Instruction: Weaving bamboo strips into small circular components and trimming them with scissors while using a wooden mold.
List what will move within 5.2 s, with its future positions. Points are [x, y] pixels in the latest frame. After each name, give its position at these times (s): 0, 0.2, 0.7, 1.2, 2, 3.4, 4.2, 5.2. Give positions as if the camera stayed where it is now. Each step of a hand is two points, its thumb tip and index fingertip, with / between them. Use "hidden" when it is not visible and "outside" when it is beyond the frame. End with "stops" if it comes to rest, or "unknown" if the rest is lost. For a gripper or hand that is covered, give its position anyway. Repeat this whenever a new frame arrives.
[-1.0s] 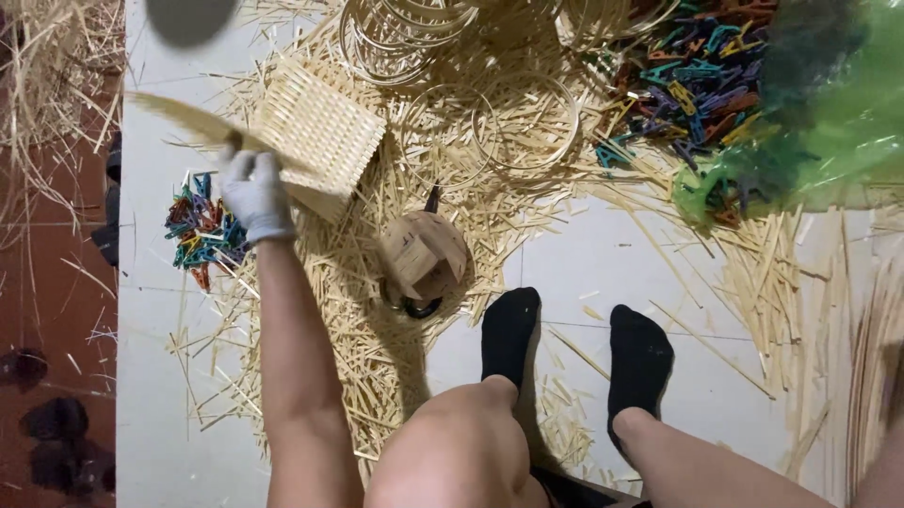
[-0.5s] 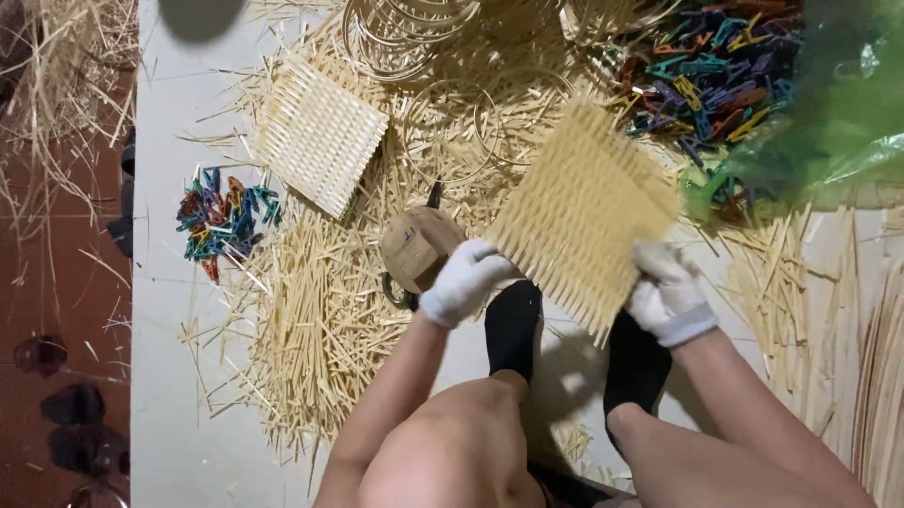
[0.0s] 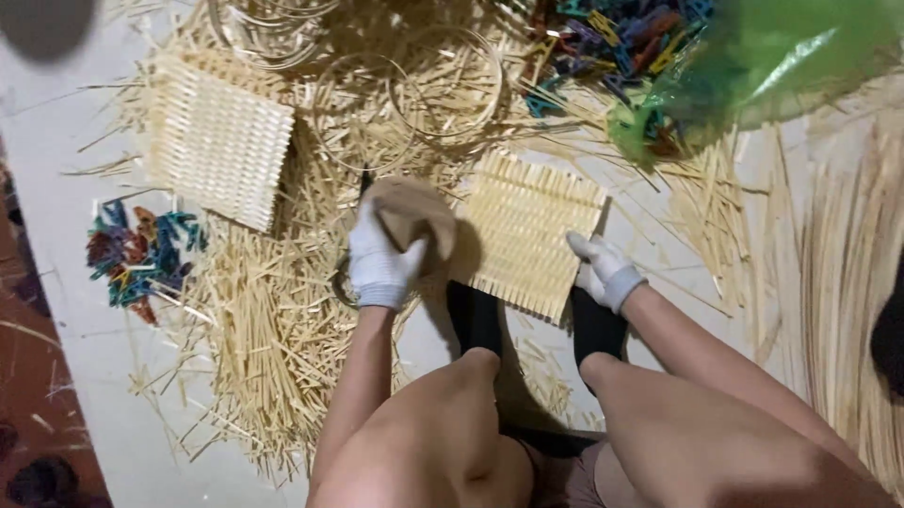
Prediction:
square woven bamboo mat: [528, 234] [536, 236] [533, 242] [532, 235] [538, 231] [504, 223] [526, 234] [531, 238]
round wooden mold: [411, 226] [518, 236] [533, 238] [531, 232] [533, 233] hidden hidden outside
left hand: [426, 242]/[385, 202] [517, 254]/[501, 207] [534, 264]/[528, 207] [534, 260]/[525, 206] [532, 257]/[517, 199] [261, 248]/[261, 254] [506, 247]/[515, 218] [505, 216]/[496, 178]
right hand: [572, 239]/[566, 230] [584, 235]/[580, 229] [578, 242]/[584, 237] [579, 236]/[591, 233] [565, 228]/[552, 223] [534, 235]/[511, 212] [548, 243]/[523, 228] [549, 237]/[545, 177]

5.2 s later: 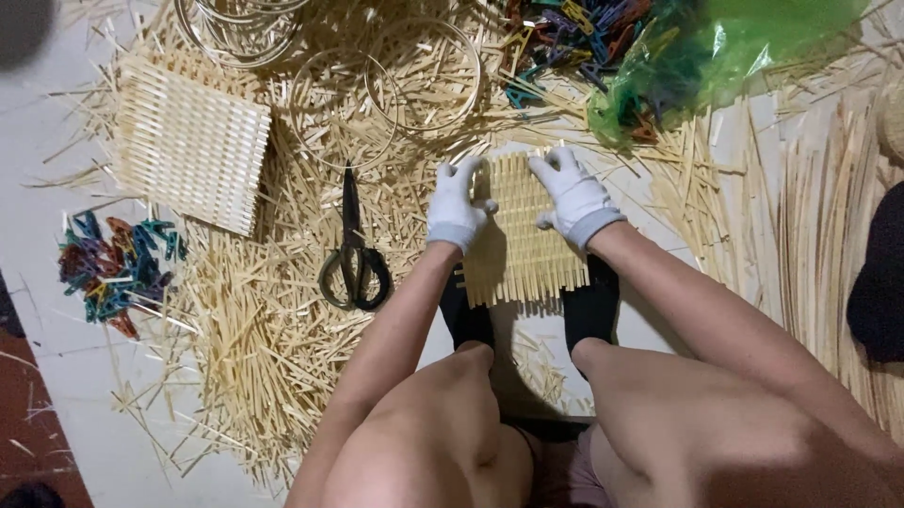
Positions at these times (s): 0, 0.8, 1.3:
square woven bamboo mat: [520, 229] [515, 206] [514, 210]
left hand: [493, 208]/[482, 169] [493, 268]/[499, 201] [518, 276]/[512, 215]
right hand: [538, 227]/[531, 165] [544, 268]/[536, 197] [535, 284]/[530, 208]

